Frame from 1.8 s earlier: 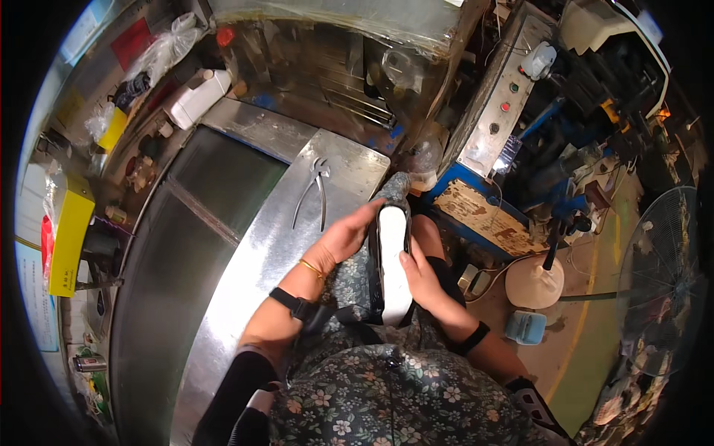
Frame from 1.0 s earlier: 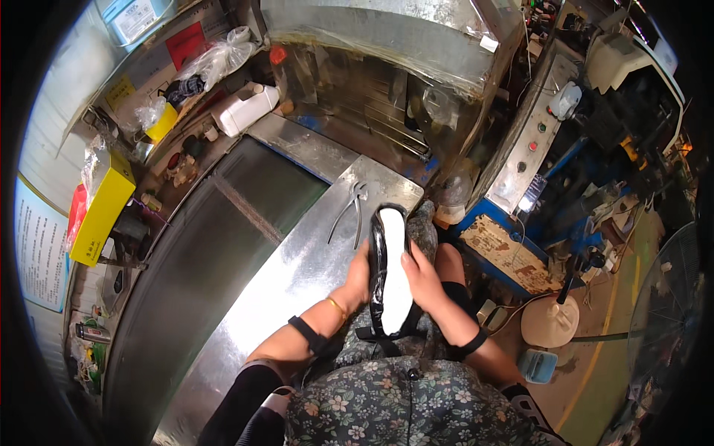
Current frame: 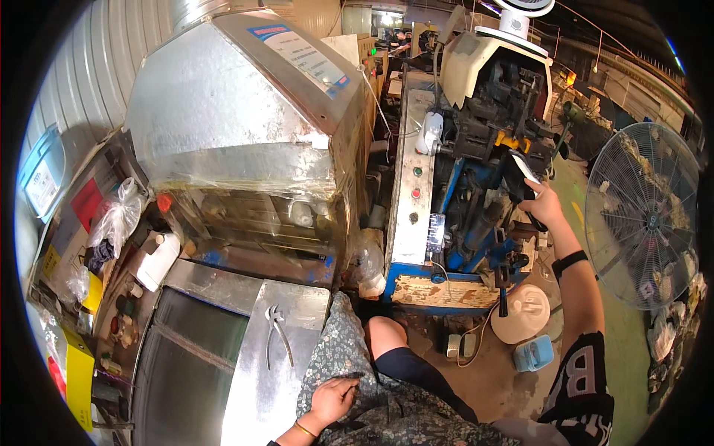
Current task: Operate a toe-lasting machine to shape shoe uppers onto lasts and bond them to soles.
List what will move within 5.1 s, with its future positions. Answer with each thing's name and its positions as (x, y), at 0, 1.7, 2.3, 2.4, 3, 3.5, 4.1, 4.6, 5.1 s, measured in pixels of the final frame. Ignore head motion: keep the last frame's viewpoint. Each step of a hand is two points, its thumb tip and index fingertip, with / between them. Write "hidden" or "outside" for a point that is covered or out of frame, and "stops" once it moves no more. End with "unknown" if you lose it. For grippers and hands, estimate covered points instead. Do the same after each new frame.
black patent shoe on a last with white insole: (522, 184) (518, 150) (518, 152) (517, 152) (520, 150) (519, 153) (530, 178) (348, 354) (347, 375)
left hand: (354, 390)/(357, 383) (350, 385)/(351, 381) (353, 385)/(353, 380) (352, 385)/(352, 381) (350, 384)/(352, 379) (351, 385)/(352, 380) (356, 382)/(357, 377) (308, 318)/(337, 315) (324, 338)/(342, 337)
right hand: (523, 206)/(528, 179) (510, 177)/(515, 152) (509, 178)/(515, 153) (512, 176)/(517, 151) (518, 168)/(534, 144) (518, 170)/(532, 147) (524, 208)/(538, 182) (388, 369)/(388, 345) (374, 349)/(369, 358)

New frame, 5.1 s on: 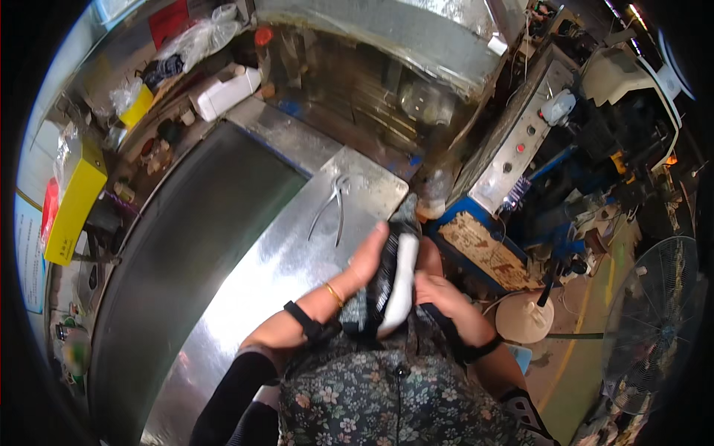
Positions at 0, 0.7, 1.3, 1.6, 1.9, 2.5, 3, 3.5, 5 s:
black patent shoe on a last with white insole: (393, 281) (412, 240) (396, 133) (396, 133) (396, 133) (396, 133) (396, 133) (396, 133) hidden
left hand: (390, 231)/(402, 239) (342, 240)/(337, 218) (355, 234)/(351, 212) (343, 234)/(339, 213) (343, 231)/(341, 214) unknown
right hand: (429, 268)/(414, 275) (455, 238)/(436, 232) (376, 272)/(371, 265) (365, 291)/(360, 288) (367, 291)/(360, 287) (376, 286)/(368, 280) (378, 288)/(371, 282) (515, 283)/(524, 275) (536, 280)/(537, 286)

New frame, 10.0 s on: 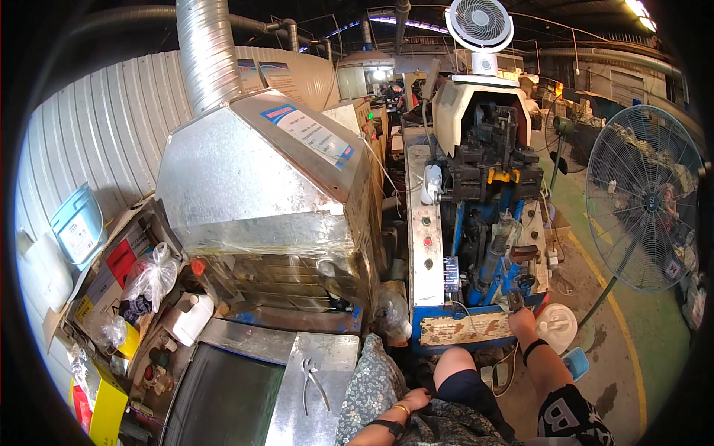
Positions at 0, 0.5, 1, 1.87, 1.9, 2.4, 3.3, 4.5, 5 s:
black patent shoe on a last with white insole: hidden hidden hidden hidden hidden hidden hidden outside (372, 422)
right hand: (513, 316)/(519, 317) (513, 315)/(518, 317) (513, 316)/(519, 317) (510, 313)/(515, 316) (511, 312)/(517, 314) (511, 311)/(516, 312) (510, 313)/(513, 303) (389, 390)/(384, 380) (364, 413)/(360, 396)

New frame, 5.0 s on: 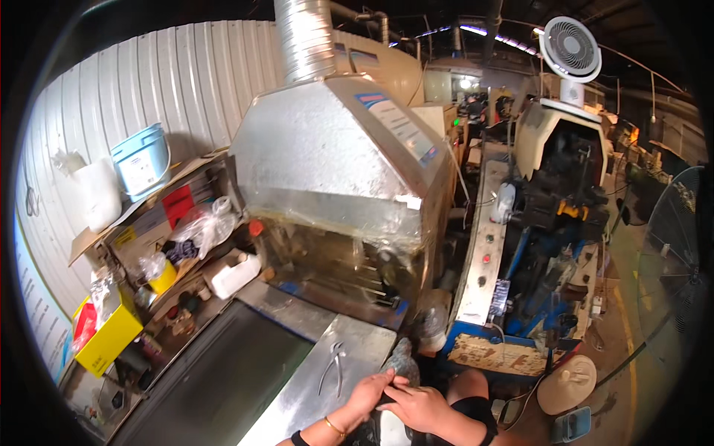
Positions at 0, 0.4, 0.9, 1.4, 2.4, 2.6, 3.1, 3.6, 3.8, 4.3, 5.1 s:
black patent shoe on a last with white insole: (393, 419) (398, 406) (392, 409) (399, 406) (440, 365) (542, 270) (575, 242) (577, 245) (577, 235) (578, 220) (581, 217)
left hand: (389, 372)/(403, 382) (396, 394)/(392, 380) (390, 391)/(386, 378) (369, 377)/(381, 378) (390, 393)/(403, 387) (388, 430)/(396, 422) stops
right hand: (382, 409)/(385, 392) (399, 401)/(401, 388) (403, 403)/(403, 408) (403, 404)/(409, 389) (436, 397)/(438, 361) (544, 313)/(554, 275) (567, 272)/(575, 244) (567, 272)/(574, 244) (565, 263)/(572, 236) (565, 247)/(571, 221) (567, 243)/(573, 217)

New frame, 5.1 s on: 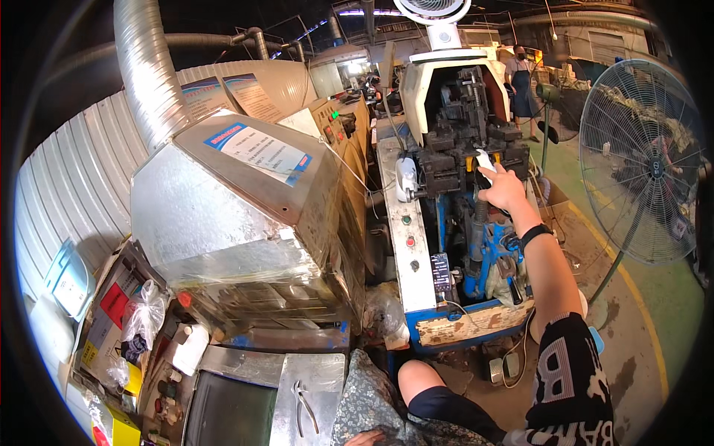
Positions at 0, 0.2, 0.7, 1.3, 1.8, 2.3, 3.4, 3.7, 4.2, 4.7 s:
black patent shoe on a last with white insole: (485, 168) (484, 169) (485, 168) (487, 175) (489, 180) (439, 302) (295, 328) stops
left hand: outside/(382, 436) outside/(383, 436) outside/(384, 436) outside/(385, 436) outside/(386, 437) (375, 424)/(379, 413) outside/(305, 437) (288, 435)/(275, 419) (276, 403)/(257, 380) outside/(279, 437)

